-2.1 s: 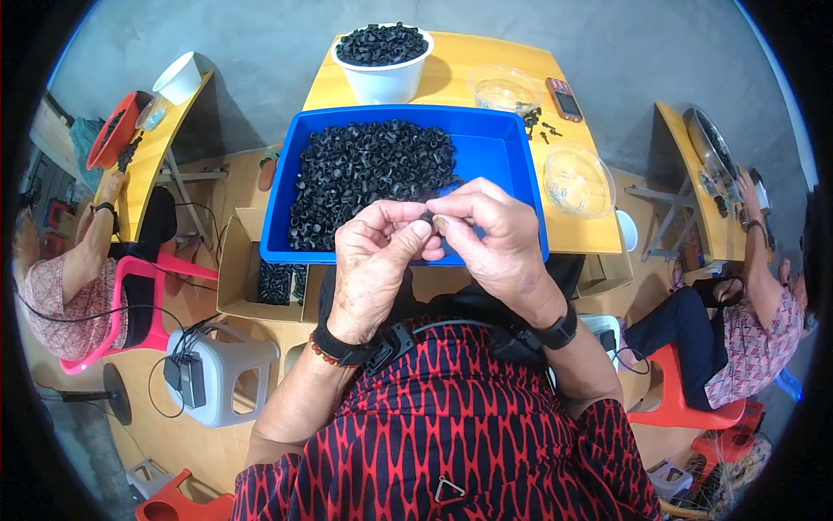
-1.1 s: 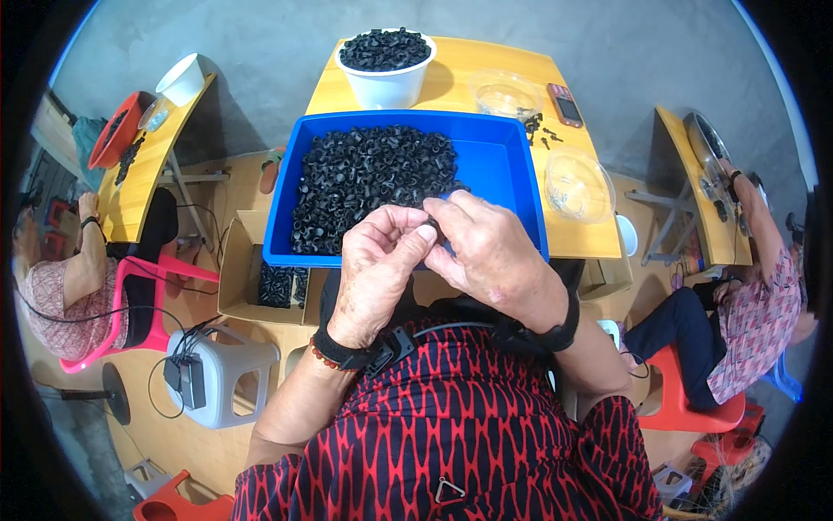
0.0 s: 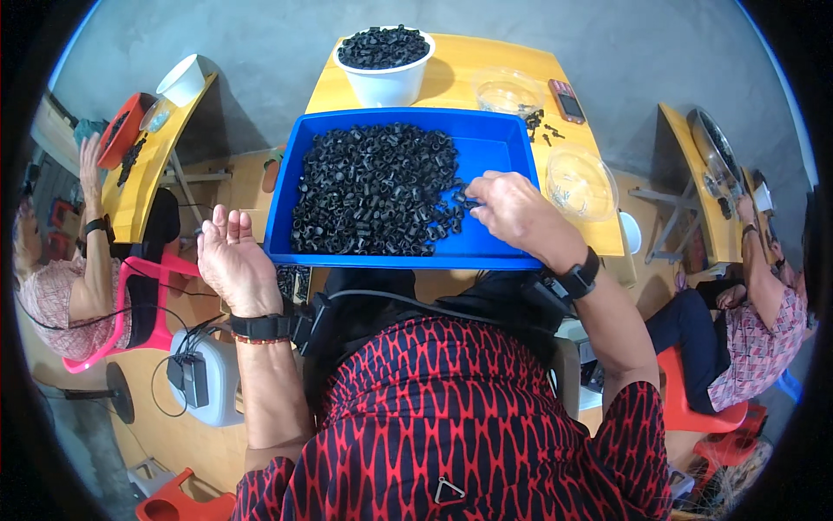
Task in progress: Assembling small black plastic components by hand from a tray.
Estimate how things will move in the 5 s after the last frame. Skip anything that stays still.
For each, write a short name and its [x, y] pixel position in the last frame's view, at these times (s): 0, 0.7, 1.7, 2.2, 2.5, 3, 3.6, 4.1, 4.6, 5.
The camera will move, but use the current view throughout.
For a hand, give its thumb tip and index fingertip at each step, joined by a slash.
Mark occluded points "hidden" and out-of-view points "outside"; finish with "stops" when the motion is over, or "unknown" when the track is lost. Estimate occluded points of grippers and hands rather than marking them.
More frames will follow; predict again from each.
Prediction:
small black plastic housing: [470, 203] [431, 224] [429, 219] [429, 218] [430, 222] [434, 229] [434, 231] [446, 239] [455, 248] [456, 246]
small metal spring: hidden hidden hidden [564, 175] [549, 180] [517, 200] [506, 207] [477, 231] [467, 244] [469, 244]
left hand: [202, 219]/[210, 212] [421, 224]/[417, 213] [426, 223]/[427, 211] [426, 222]/[426, 211] [423, 226]/[428, 210] [428, 233]/[433, 218] [428, 234]/[433, 220] [445, 244]/[445, 230] [453, 254]/[452, 241] [452, 252]/[454, 239]
right hand: [481, 209]/[478, 196] [448, 230]/[452, 223] [570, 173]/[573, 176] [568, 182]/[561, 168] [549, 186]/[544, 161] [527, 207]/[519, 183] [510, 213]/[508, 197] [484, 235]/[483, 213] [480, 249]/[481, 232] [479, 250]/[480, 233]

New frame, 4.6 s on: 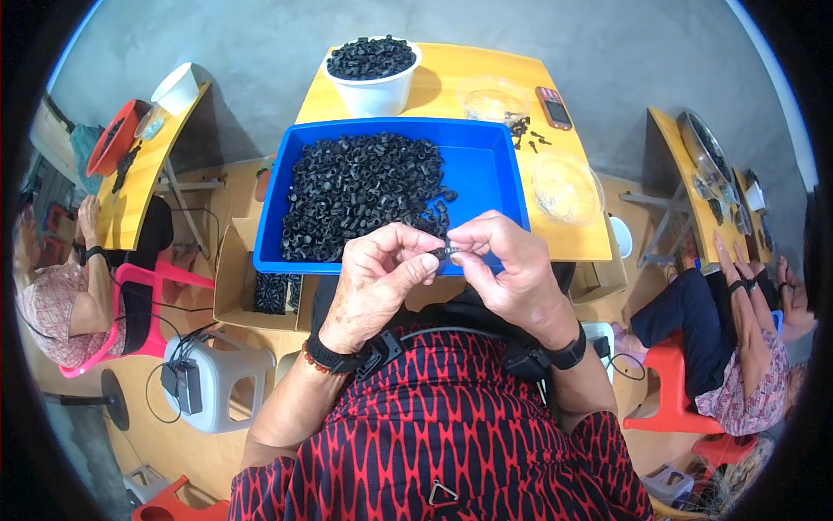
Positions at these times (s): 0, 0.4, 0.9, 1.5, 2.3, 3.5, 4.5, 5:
small black plastic housing: [439, 254] [440, 252] [427, 243] [426, 243] [425, 240] [438, 249] stops
small metal spring: [449, 250] [451, 250] [454, 246] [462, 237] [484, 224] [454, 244] [446, 246] [443, 248]
left hand: [436, 261]/[436, 247] [435, 258]/[437, 246] [423, 247]/[428, 233] [423, 245]/[423, 229] [420, 240]/[422, 228] [430, 252]/[432, 241] stops
right hand: [462, 255]/[462, 238] [461, 255]/[461, 239] [464, 254]/[462, 234] [470, 244]/[460, 225] [485, 231]/[479, 212] [466, 250]/[460, 235] [455, 257]/[452, 242] [454, 257]/[455, 245]

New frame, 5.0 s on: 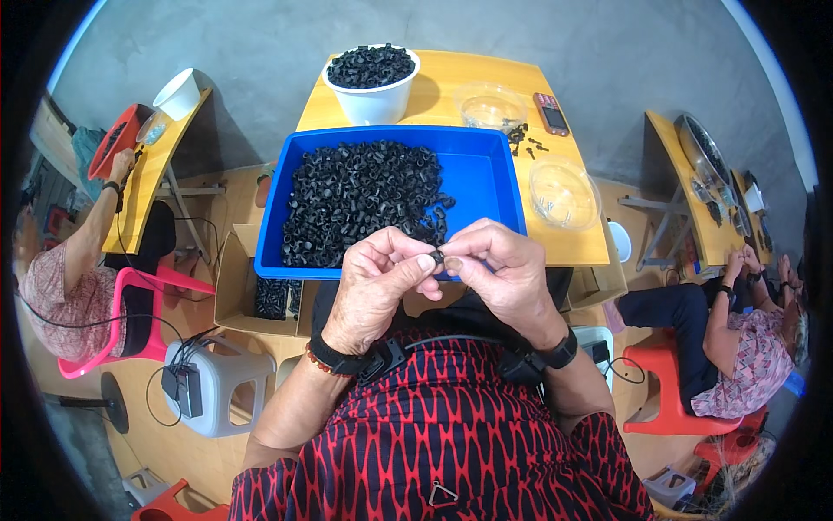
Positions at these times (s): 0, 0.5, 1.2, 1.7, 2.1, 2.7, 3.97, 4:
small black plastic housing: [436, 257] [433, 258] [436, 254] [435, 254] [443, 261] [434, 256] [330, 204] [330, 204]
left hand: [426, 258]/[427, 250] [425, 258]/[424, 253] [427, 255]/[426, 248] [426, 257]/[428, 246] [438, 263]/[436, 257] [423, 257]/[427, 248] [322, 208]/[327, 197] [322, 208]/[327, 197]
right hand: [451, 262]/[453, 251] [452, 262]/[448, 255] [455, 255]/[453, 248] [457, 259]/[458, 237] [462, 267]/[455, 251] [453, 261]/[451, 234] [447, 219]/[443, 211] [448, 217]/[444, 209]

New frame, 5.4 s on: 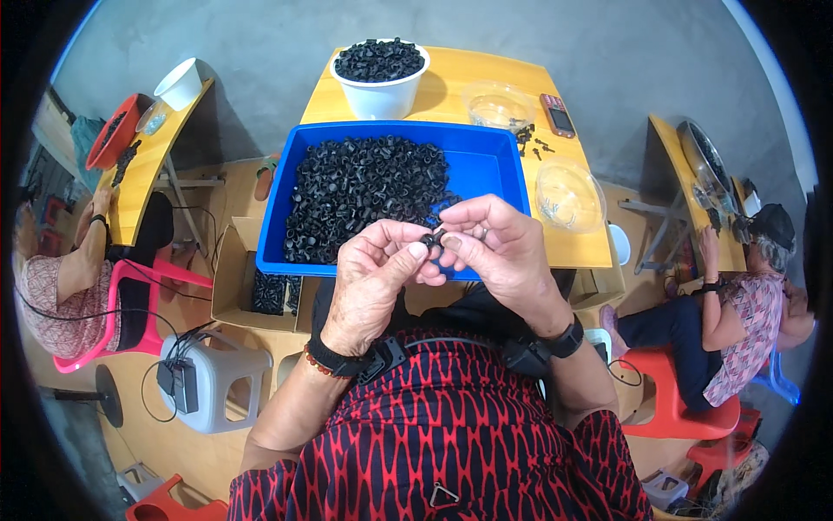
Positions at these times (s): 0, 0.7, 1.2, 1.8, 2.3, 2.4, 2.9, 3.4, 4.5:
left hand: [419, 243]/[425, 233] [424, 247]/[428, 236] [429, 252]/[429, 241] [424, 247]/[427, 241] [423, 245]/[425, 242] [422, 245]/[424, 242] [420, 243]/[422, 241] [424, 248]/[426, 248] [428, 252]/[426, 251]
right hand: [450, 238]/[445, 222] [445, 240]/[444, 228] [446, 250]/[443, 237] [446, 251]/[438, 241] [442, 250]/[433, 239] [442, 250]/[432, 239] [422, 267]/[427, 235] [424, 264]/[432, 227] [427, 268]/[422, 225]

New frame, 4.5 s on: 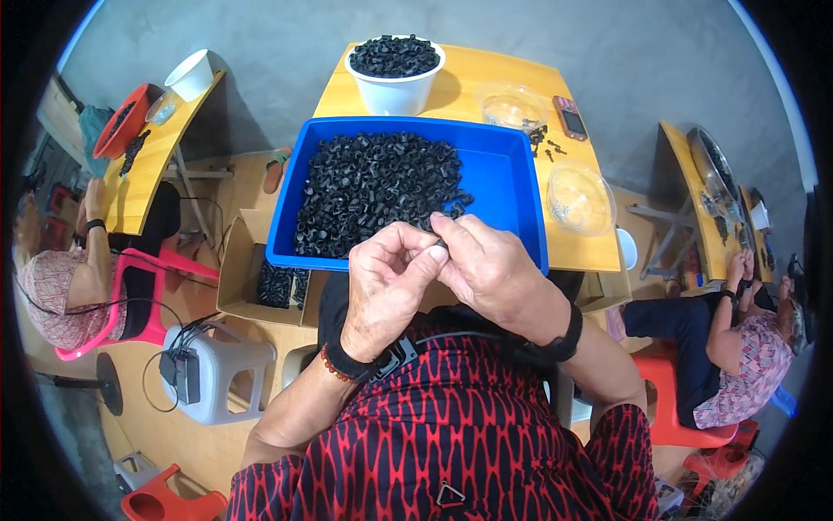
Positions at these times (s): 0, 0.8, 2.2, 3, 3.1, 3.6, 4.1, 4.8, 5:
small metal spring: hidden hidden hidden hidden hidden [565, 193] [520, 208] [480, 233] [476, 234]
left hand: [439, 250]/[437, 250] [210, 228]/[201, 251] [429, 234]/[429, 218] [426, 236]/[432, 228] [427, 237]/[433, 228] [429, 234]/[433, 226] stops
right hand: [438, 267]/[435, 223] [454, 239]/[450, 222] [573, 193]/[566, 186] [556, 202]/[549, 199] [555, 200]/[551, 198] [567, 199]/[570, 194] [522, 220]/[532, 205] [485, 240]/[478, 215] [483, 242]/[474, 217]

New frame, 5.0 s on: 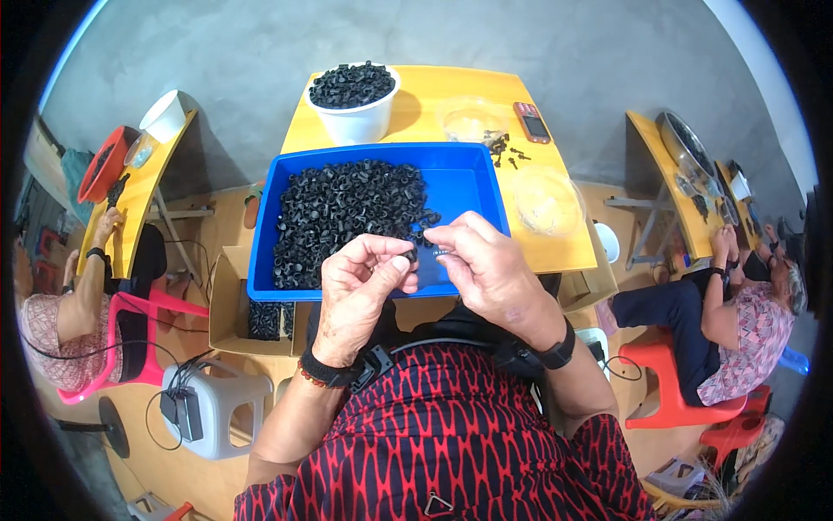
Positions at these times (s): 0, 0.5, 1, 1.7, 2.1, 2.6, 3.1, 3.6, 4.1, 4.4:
small black plastic housing: [409, 255] [410, 256] [416, 259] [425, 268] [418, 267] [316, 221] [322, 221] [327, 222] [329, 222] [376, 237]
left hand: [402, 260]/[405, 247] [404, 260]/[407, 248] [410, 263]/[412, 252] [420, 271]/[421, 259] [414, 269]/[415, 260] [311, 226]/[309, 219] [318, 227]/[316, 220] [323, 227]/[320, 219] [325, 227]/[322, 219] [369, 240]/[373, 228]
right hand: [449, 259]/[437, 236] [446, 262]/[439, 243] [453, 256]/[445, 239] [440, 269]/[441, 257] [436, 274]/[430, 264] [452, 229]/[445, 223] [439, 245]/[430, 237] [433, 216]/[427, 208] [430, 212]/[430, 206] [446, 212]/[446, 205]

